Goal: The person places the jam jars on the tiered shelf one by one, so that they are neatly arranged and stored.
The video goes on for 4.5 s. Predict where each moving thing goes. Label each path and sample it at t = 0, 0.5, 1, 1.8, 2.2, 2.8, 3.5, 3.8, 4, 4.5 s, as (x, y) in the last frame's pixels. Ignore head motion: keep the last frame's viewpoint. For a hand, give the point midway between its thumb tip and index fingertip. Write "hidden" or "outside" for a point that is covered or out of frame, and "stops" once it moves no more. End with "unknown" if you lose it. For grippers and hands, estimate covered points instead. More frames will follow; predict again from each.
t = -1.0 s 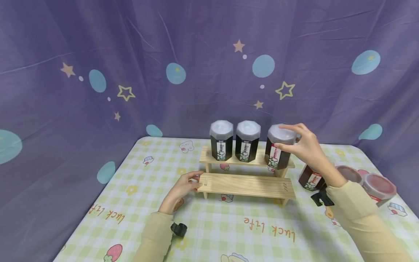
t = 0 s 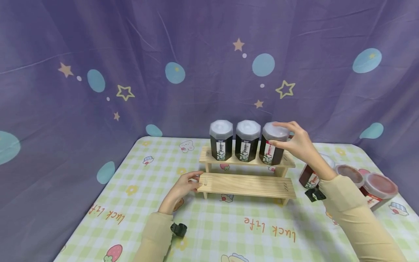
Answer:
right hand: (266, 133) (266, 133) (268, 134) (286, 142) (295, 149) (311, 157) (333, 164) (344, 167) (350, 169) (363, 172)

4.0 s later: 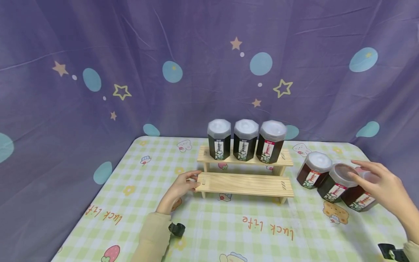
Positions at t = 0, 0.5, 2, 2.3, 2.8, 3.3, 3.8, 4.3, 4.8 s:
red jam jar with orange label: (365, 192) (365, 192) (367, 192) (367, 192) (366, 192) (366, 193) (369, 195) (371, 199) (357, 198)
right hand: (347, 167) (360, 171) (366, 183) (363, 182) (364, 181) (366, 182) (370, 183) (370, 188) (356, 186)

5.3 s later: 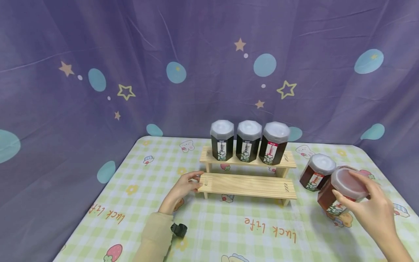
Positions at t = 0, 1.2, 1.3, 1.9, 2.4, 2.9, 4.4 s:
red jam jar with orange label: (342, 191) (286, 178) (282, 177) (260, 174) (245, 173) (230, 171) (216, 171)
right hand: (338, 182) (281, 169) (276, 168) (253, 165) (235, 165) (221, 163) (207, 163)

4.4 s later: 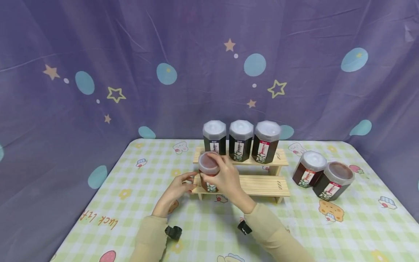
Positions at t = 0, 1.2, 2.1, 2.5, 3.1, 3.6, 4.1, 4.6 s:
right hand: (200, 164) (213, 168) (256, 168) (274, 168) (298, 168) (312, 167) (324, 169) (330, 170)

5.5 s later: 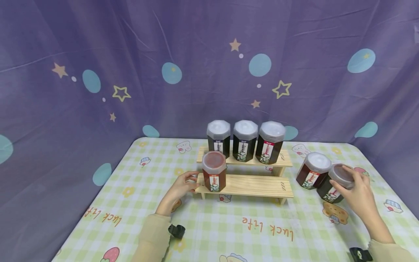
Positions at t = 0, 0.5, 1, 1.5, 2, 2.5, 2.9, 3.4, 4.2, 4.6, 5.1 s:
dark brown jam jar with brownish lid: (337, 183) (337, 183) (337, 184) (336, 187) (335, 190) (331, 190) (323, 188) (310, 185) (286, 180) (274, 177) (265, 176)
right hand: (334, 173) (333, 173) (333, 174) (335, 175) (332, 179) (327, 181) (320, 180) (306, 174) (280, 170) (268, 168) (257, 167)

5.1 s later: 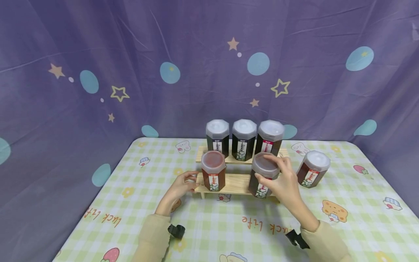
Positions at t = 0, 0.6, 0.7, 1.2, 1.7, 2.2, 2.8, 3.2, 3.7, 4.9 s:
dark brown jam jar with brownish lid: (264, 175) (254, 173) (252, 173) (246, 173) (244, 172) stops
right hand: (256, 166) (245, 165) (244, 164) (238, 163) (235, 164) (233, 164) (233, 165) (233, 165) (237, 167) (265, 167)

